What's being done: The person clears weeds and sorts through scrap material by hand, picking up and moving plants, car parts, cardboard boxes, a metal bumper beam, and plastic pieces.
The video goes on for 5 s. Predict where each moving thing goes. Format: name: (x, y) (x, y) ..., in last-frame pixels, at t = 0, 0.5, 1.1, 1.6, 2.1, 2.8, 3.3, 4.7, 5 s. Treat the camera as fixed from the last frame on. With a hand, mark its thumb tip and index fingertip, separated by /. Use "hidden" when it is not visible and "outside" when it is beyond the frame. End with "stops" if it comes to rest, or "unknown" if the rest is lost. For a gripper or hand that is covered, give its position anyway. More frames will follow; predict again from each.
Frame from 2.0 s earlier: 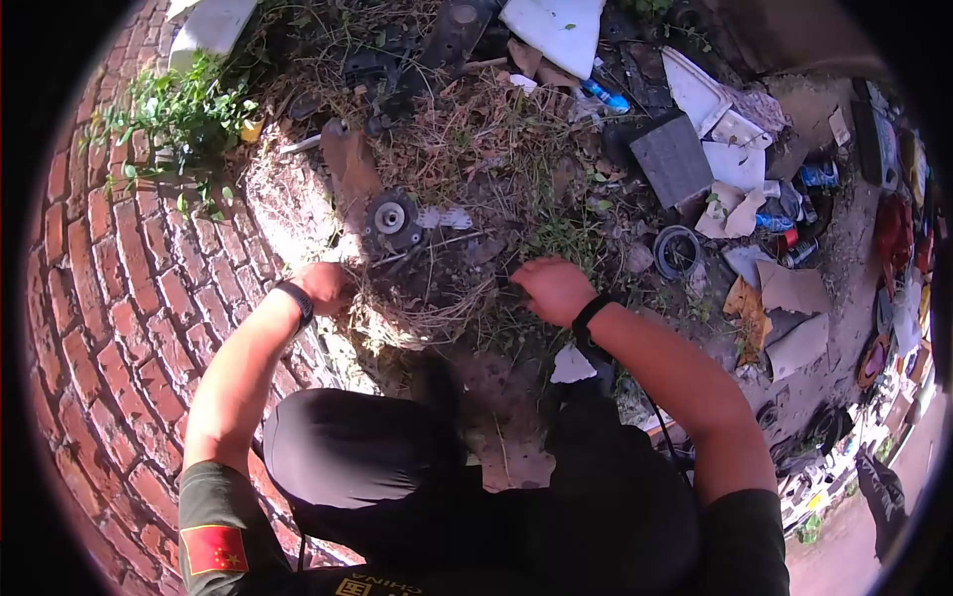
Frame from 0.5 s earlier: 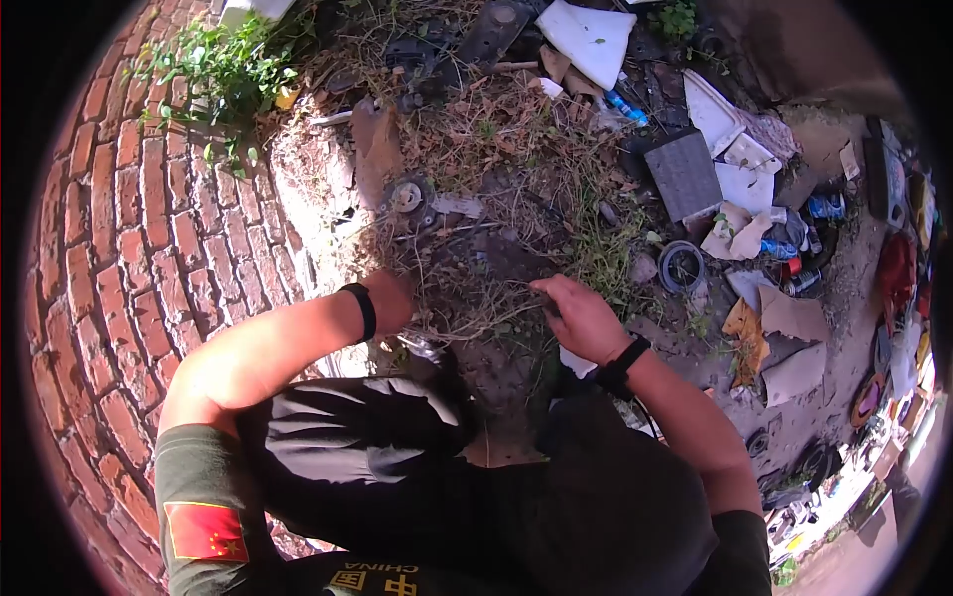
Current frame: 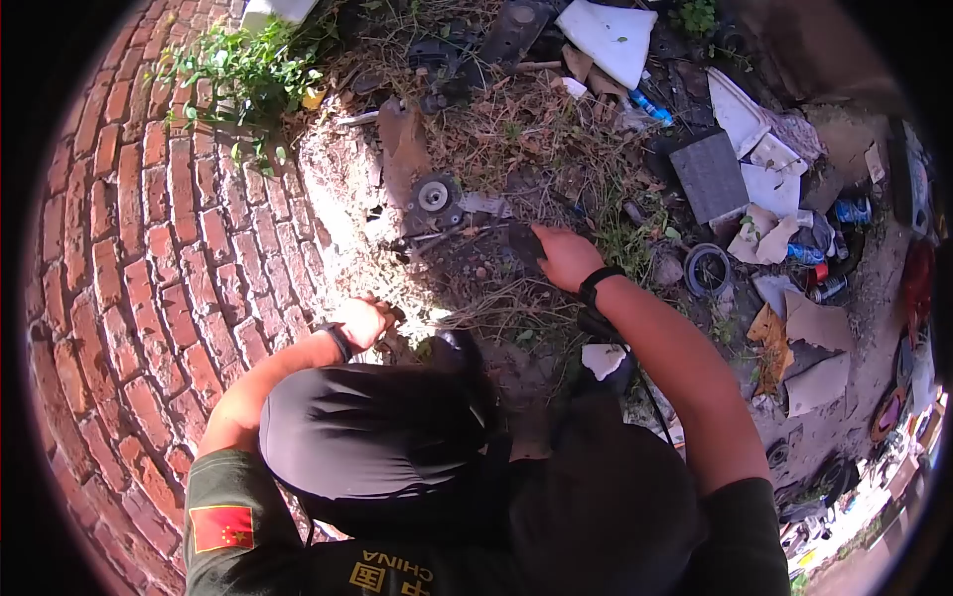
tangle of dry weeds: (469, 310) (478, 321) (473, 319) (473, 319) (448, 328) (427, 304) (466, 337) (487, 323) (487, 323)
curved rusty brake shoe: (524, 246) (579, 189) hidden hidden hidden hidden hidden hidden hidden
left hand: (380, 330)/(390, 320) (398, 361)/(398, 336) (391, 334)/(401, 313) (382, 282)/(377, 278) (362, 369)/(361, 365) (334, 215)/(331, 211) (424, 283)/(429, 274) (397, 257)/(375, 241) (394, 265)/(380, 244)
right hand: (542, 256)/(538, 226) (602, 203)/(601, 193) (826, 413)/(825, 400) (620, 241)/(625, 219) (572, 264)/(571, 247) (491, 300)/(481, 290) (506, 361)/(497, 352) (459, 302)/(447, 278) (449, 310)/(445, 296)

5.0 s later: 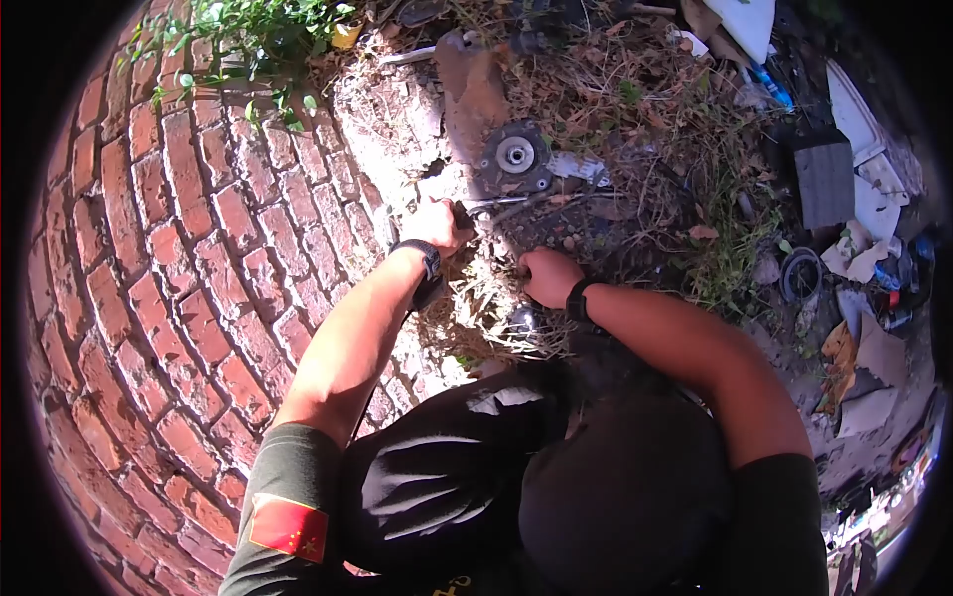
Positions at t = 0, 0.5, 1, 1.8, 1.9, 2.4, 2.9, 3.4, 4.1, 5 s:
flat rusty metal piece: hidden hidden (676, 229) (702, 240) (700, 240) (726, 254) hidden hidden hidden hidden
small dark metal part: (462, 223) (465, 225) (475, 215) (509, 211) (515, 214) (512, 212) (494, 128) (872, 525) hidden hidden
clump of green weeds: (727, 261) (727, 261) (727, 261) (727, 261) (727, 261) (727, 261) (727, 261) (727, 261) (727, 261) (770, 343)
left hand: (461, 232)/(443, 206) (477, 243)/(452, 234) (493, 227)/(467, 223) (523, 227)/(484, 196) (528, 233)/(489, 195) (515, 231)/(510, 199) (505, 139)/(492, 111) (822, 546)/(882, 499) (527, 227)/(527, 188) (529, 222)/(528, 180)
right hand: (529, 289)/(524, 271) (552, 275)/(550, 264) (687, 246)/(687, 235) (713, 261)/(714, 248) (709, 259)/(710, 246) (746, 270)/(741, 248) (859, 438)/(860, 425) (761, 295)/(766, 280) (748, 230)/(749, 213) (796, 375)/(837, 358)

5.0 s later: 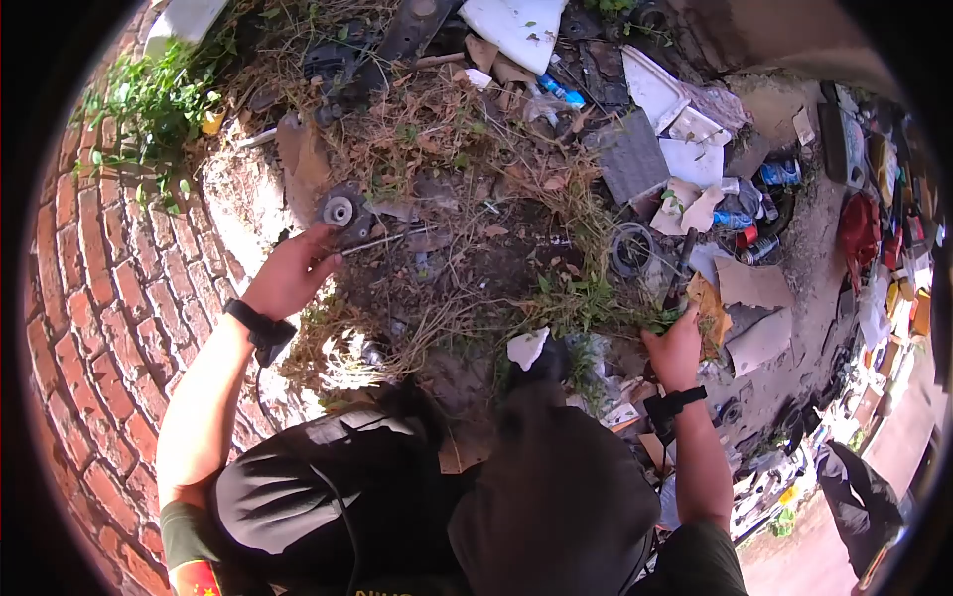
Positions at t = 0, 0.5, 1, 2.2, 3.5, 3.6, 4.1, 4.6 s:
metal mount with round bearing: (340, 212) (340, 212) (340, 212) (340, 212) (602, 202) (750, 285) hidden hidden
dark metal bar: (683, 261) (743, 327) (722, 298) hidden hidden hidden hidden hidden
dark flat metal scrap: hidden hidden hidden (537, 214) (744, 340) (759, 413) hidden hidden
left hand: (336, 258)/(334, 225) (332, 264)/(332, 239) (328, 266)/(330, 240) (334, 255)/(320, 193) (585, 254)/(572, 168) (707, 330)/(726, 243) (458, 86)/(466, 56) (266, 175)/(276, 187)
right hand: (648, 332)/(689, 301) (696, 328)/(714, 322) (697, 317)/(680, 314) (541, 222)/(543, 202) (750, 362)/(764, 350) (769, 429)/(779, 424) (716, 432)/(729, 428) (498, 64)/(502, 42)

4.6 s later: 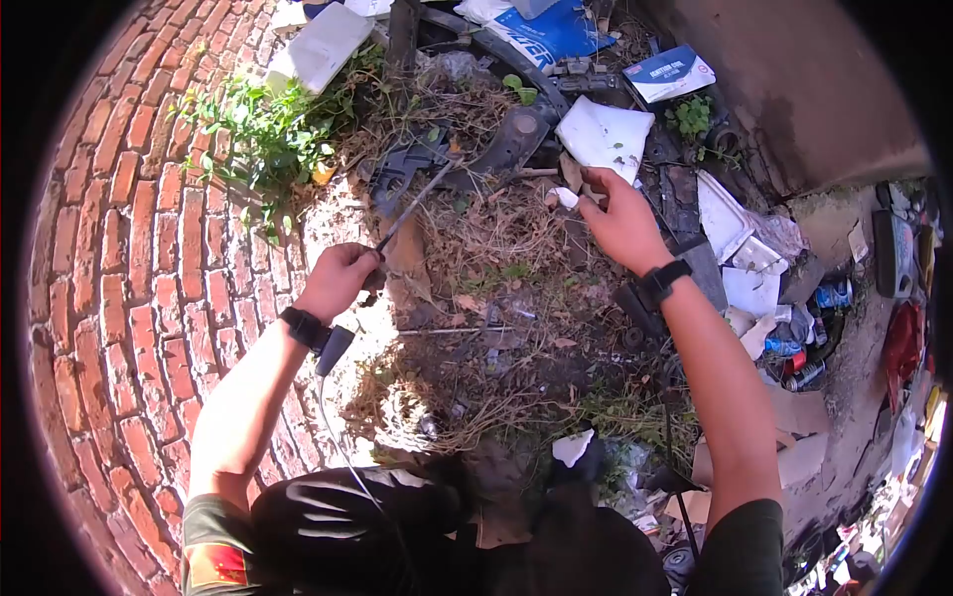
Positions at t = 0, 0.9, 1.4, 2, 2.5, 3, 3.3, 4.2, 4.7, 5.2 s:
thin rod with black handle: (410, 213) (317, 272) (326, 294) (438, 233) (869, 477) hidden hidden hidden hidden hidden
black slotted plastic piece: (410, 167) (426, 194) (588, 291) (790, 326) stops
ribbed black plastic bracket: hidden hidden (425, 168) (425, 168) (425, 168) (451, 164) (443, 172) (358, 279) stops
black metal bumper beam: (514, 67) (514, 67) (514, 67) (514, 67) (514, 67) (514, 67) (514, 67) (481, 100) (566, 218) (615, 248)
left hand: (373, 254)/(379, 266) (271, 326)/(282, 331) (273, 328)/(289, 332) (364, 261)/(373, 270) (784, 523)/(836, 444) (448, 189)/(414, 192) (428, 206)/(416, 211) (315, 336)/(313, 327) (327, 322)/(334, 313) (390, 308)/(393, 295)
right hand: (584, 198)/(589, 174) (440, 239)/(439, 205) (544, 318)/(561, 286) (827, 570)/(832, 561) (697, 454)/(703, 432) (629, 361)/(636, 337) (569, 257)/(574, 239) (468, 233)/(491, 222) (694, 407)/(703, 418) (753, 402)/(745, 396)

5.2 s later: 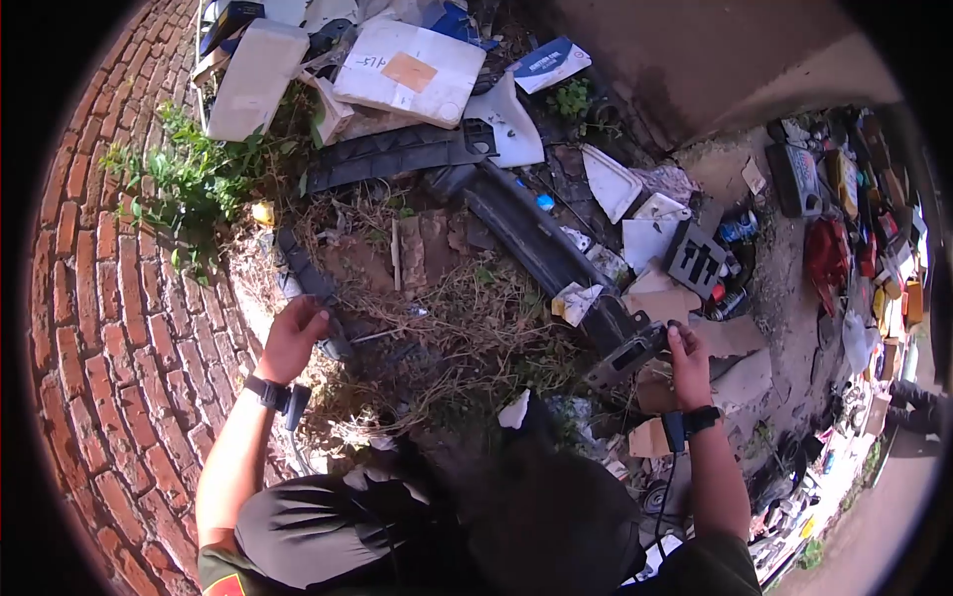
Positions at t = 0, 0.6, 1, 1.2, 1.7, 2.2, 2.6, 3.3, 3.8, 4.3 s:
black metal bumper beam: (514, 223) (508, 222) (460, 145) (321, 95) (171, 241) (143, 252) (151, 277) (151, 268) (165, 326) (227, 336)
left hand: (323, 312)/(323, 303) (340, 329)/(338, 320) (359, 317)/(352, 293) (395, 289)/(393, 244) (266, 255)/(247, 224) (176, 237)/(158, 228) (179, 260)/(167, 247) unknown
right hand: (675, 327)/(667, 326) (651, 351)/(637, 351) (752, 294)/(726, 279) (871, 189)/(784, 141) unknown

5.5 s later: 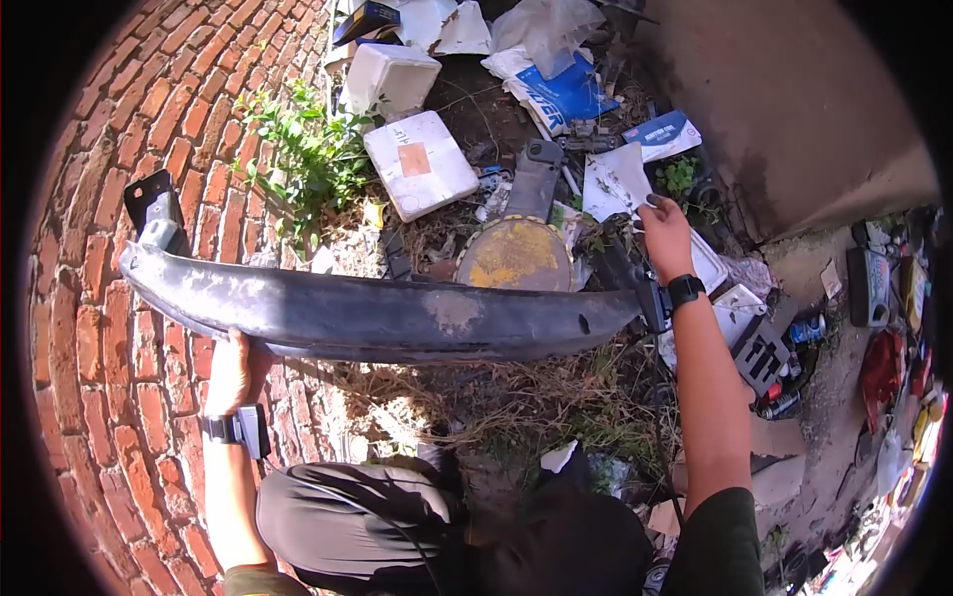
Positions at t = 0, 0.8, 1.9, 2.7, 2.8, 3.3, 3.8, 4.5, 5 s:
black metal bumper beam: (395, 319) (422, 345) (820, 530) stops
round bucket lid: (515, 261) (515, 261) (515, 278) (389, 260) (374, 256) (323, 209) hidden hidden hidden
long black plastic panel: (533, 182) (533, 182) (533, 182) (522, 230) (519, 229) (463, 237) (455, 331) stops
dark brake pad: hidden hidden hidden hidden hidden hidden hidden (660, 279) (669, 250)
left hand: (232, 328)/(253, 309) (197, 334)/(204, 316) (529, 325)/(530, 305) (332, 261)/(335, 263) (317, 258)/(321, 262) (265, 240)/(274, 240) (904, 363)/(901, 303) (436, 357)/(451, 329) (450, 365)/(469, 344)
right hand: (636, 213)/(646, 204) (615, 329)/(595, 328) (689, 418)/(683, 407) (511, 285)/(537, 284) (505, 283)/(533, 283) (455, 308)/(470, 287) (483, 356)/(486, 335) (652, 301)/(668, 292) (658, 265)/(679, 275)

